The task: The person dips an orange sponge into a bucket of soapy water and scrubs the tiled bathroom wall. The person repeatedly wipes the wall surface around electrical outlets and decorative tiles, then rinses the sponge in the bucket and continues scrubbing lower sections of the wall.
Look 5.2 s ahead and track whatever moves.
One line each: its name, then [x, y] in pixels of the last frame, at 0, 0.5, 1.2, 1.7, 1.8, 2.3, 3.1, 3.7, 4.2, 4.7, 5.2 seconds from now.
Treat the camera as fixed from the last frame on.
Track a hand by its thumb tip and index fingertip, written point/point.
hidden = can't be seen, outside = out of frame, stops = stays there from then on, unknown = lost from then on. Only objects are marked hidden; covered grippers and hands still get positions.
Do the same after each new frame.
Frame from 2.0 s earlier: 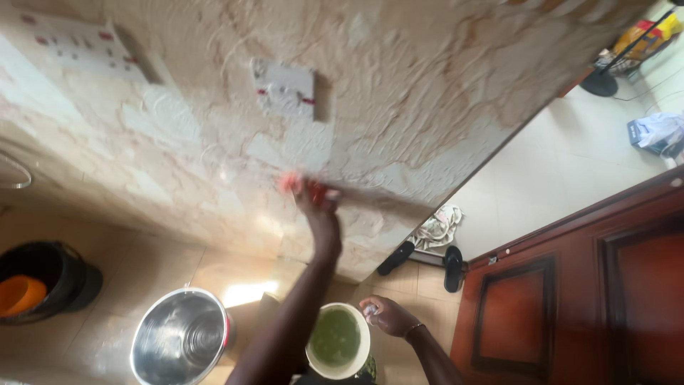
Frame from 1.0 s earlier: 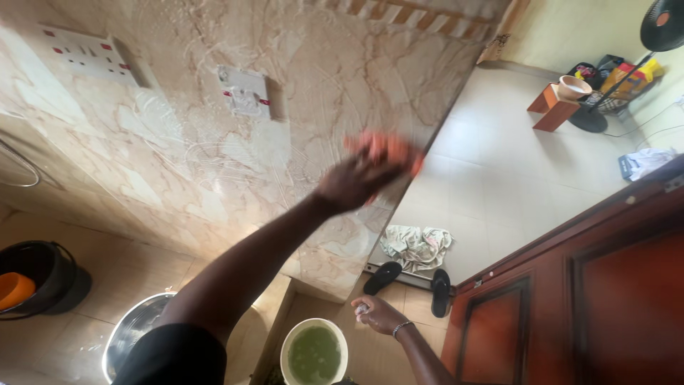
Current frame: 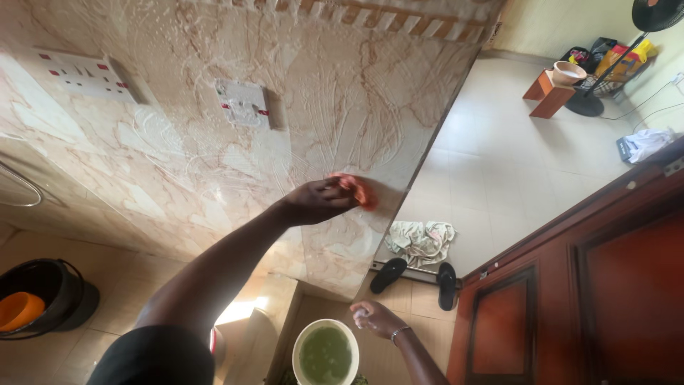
orange mesh sponge: [355, 191] [247, 166] [321, 189] [346, 213] [351, 210] [376, 192] [347, 197] [380, 179] [339, 218] [276, 197] [345, 176]
left hand: [342, 205]/[359, 199] [249, 180]/[251, 161] [313, 202]/[316, 195] [339, 226]/[346, 231] [351, 222]/[354, 228] [377, 214]/[381, 214] [348, 270]/[348, 263] [328, 285]/[334, 281] [295, 293]/[302, 289] [261, 294]/[271, 288] [263, 307]/[271, 301]
right hand: [358, 321]/[352, 309] [324, 286]/[319, 278] [311, 212]/[327, 187] [348, 229]/[345, 211] [360, 226]/[355, 207] [390, 216]/[379, 198] [370, 211]/[342, 203] [398, 211]/[377, 191] [358, 234]/[337, 221] [304, 206]/[281, 195] [364, 198]/[340, 179]

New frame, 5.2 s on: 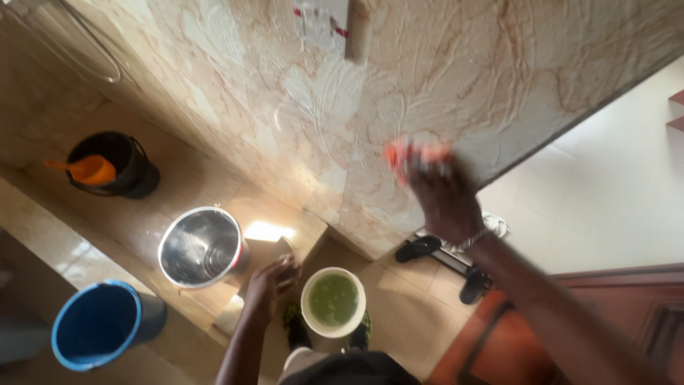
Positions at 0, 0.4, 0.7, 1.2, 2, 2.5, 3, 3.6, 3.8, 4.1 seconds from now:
orange mesh sponge: [414, 157] [347, 133] [383, 210] [290, 85] [354, 190] [251, 119] [356, 202] [261, 132] [291, 171] [360, 218]
left hand: [283, 261]/[292, 256] [303, 269]/[312, 262] [283, 288]/[291, 280] [247, 277]/[255, 270] [226, 265]/[234, 264] [247, 253]/[253, 252] [248, 270]/[254, 269] [281, 259]/[286, 257] [283, 269]/[287, 267] [273, 281]/[278, 280]
right hand: [428, 192]/[407, 160] [363, 171]/[343, 140] [397, 224]/[377, 204] [317, 123]/[278, 87] [364, 211]/[355, 195] [267, 136]/[269, 119] [364, 221]/[360, 208] [276, 151]/[267, 136] [292, 174]/[287, 167] [369, 231]/[362, 223]

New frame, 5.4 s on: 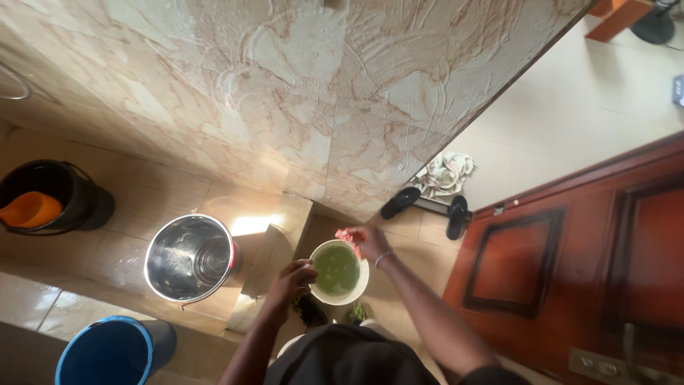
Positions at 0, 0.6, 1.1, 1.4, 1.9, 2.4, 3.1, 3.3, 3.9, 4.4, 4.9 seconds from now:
orange mesh sponge: [349, 238] [373, 263] [355, 286] [344, 272] [338, 264] [338, 285] [340, 269] [340, 273] [350, 272] [342, 269] [343, 262]
left hand: [306, 268]/[311, 261] [364, 276]/[364, 270] [335, 297]/[336, 291] [326, 293]/[327, 289] [324, 301]/[324, 297] [326, 298]/[327, 295] [330, 293]/[330, 289] [328, 292]/[329, 289] [326, 299]/[326, 295] [322, 293]/[322, 289] [319, 305]/[319, 301]
right hand: [349, 238]/[345, 234] [377, 259]/[368, 254] [355, 282]/[351, 272] [342, 274]/[342, 271] [337, 266]/[340, 263] [332, 280]/[332, 281] [341, 261]/[335, 261] [343, 265]/[339, 266] [353, 264]/[352, 264] [347, 258]/[343, 257] [348, 250]/[348, 251]

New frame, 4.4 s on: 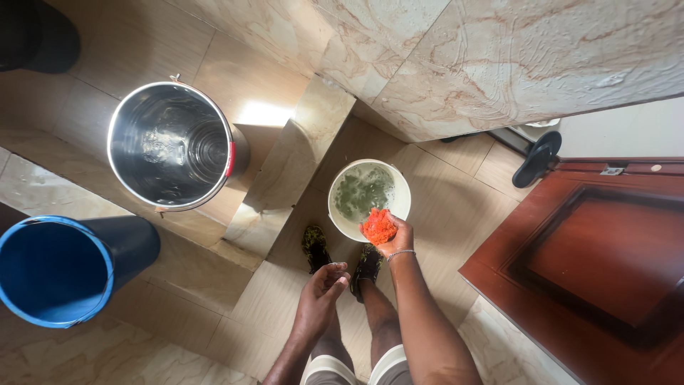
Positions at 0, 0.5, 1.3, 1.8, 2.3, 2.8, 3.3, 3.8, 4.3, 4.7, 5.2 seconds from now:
orange mesh sponge: [377, 227] [384, 221] [394, 249] [400, 264] [428, 315] [441, 359] [486, 373] outside outside [676, 33] [452, 39]
left hand: [343, 279]/[344, 267] [334, 304]/[335, 291] [337, 359]/[338, 337] outside/[323, 359] outside outside outside/[448, 355] outside/[538, 370] outside/[534, 290] [277, 222]/[288, 194] [206, 171]/[217, 149]
right hand: [390, 213]/[384, 209] [398, 206]/[396, 206] [399, 232]/[396, 220] [395, 238]/[390, 237] [420, 328]/[414, 293] outside/[419, 333] outside/[480, 347] outside outside [599, 100]/outside [425, 102]/[438, 47]

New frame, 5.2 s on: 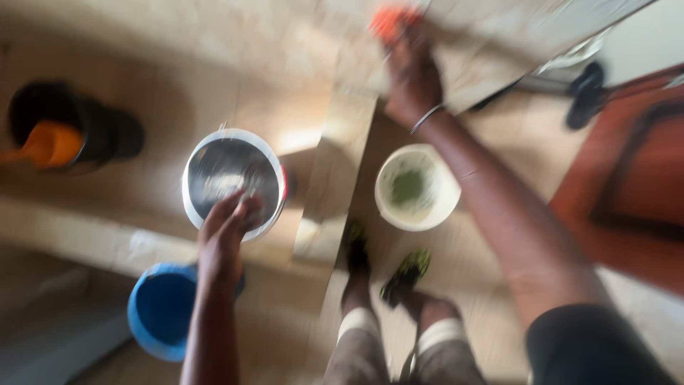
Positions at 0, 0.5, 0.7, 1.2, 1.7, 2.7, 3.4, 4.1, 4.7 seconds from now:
orange mesh sponge: [395, 24] [409, 23] [370, 76] [328, 82] [366, 91] [318, 103] [284, 78] [254, 64] [281, 84]
left hand: [241, 208]/[244, 189] [307, 193]/[311, 176] [340, 199]/[343, 183] [353, 208]/[354, 193] [339, 204]/[338, 190] [333, 188]/[328, 169] [320, 181]/[317, 166] stops
right hand: [397, 84]/[386, 36] [388, 95]/[392, 34] [380, 122]/[363, 84] [350, 112]/[329, 93] [371, 113]/[357, 94] [331, 123]/[312, 109] [302, 96]/[279, 83] [259, 71]/[252, 54] [286, 96]/[274, 91]

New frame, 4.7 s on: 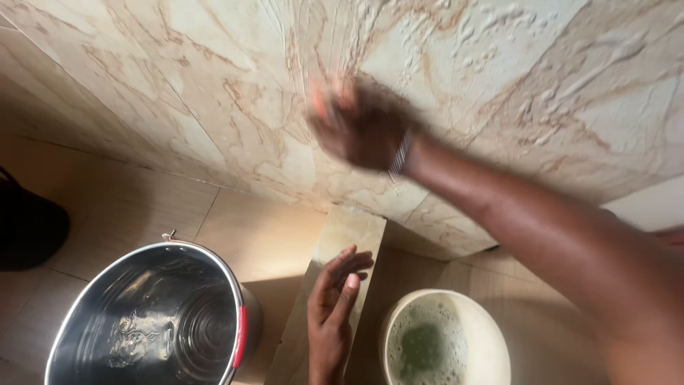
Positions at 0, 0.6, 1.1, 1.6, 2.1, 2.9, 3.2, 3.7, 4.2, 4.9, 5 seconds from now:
orange mesh sponge: [331, 99] [355, 194] [379, 199] [402, 204] [247, 89] [233, 111] [261, 159] [301, 185] [335, 207] [543, 136] [543, 126]
left hand: [353, 274]/[352, 246] [346, 272]/[346, 248] [334, 270]/[334, 247] [336, 262]/[335, 243] [332, 259]/[332, 241] [317, 251]/[315, 235] [302, 250]/[301, 235] [297, 252]/[298, 239] [304, 254]/[303, 240] [431, 304]/[428, 286] [452, 305]/[448, 288]
right hand: [331, 122]/[317, 107] [370, 209]/[347, 193] [266, 58]/[220, 9] [416, 219]/[400, 205] [275, 112]/[261, 100] [272, 140]/[239, 121] [296, 179]/[261, 166] [385, 226]/[370, 218] [367, 223]/[349, 210] [559, 163]/[545, 148] [559, 153]/[543, 136]

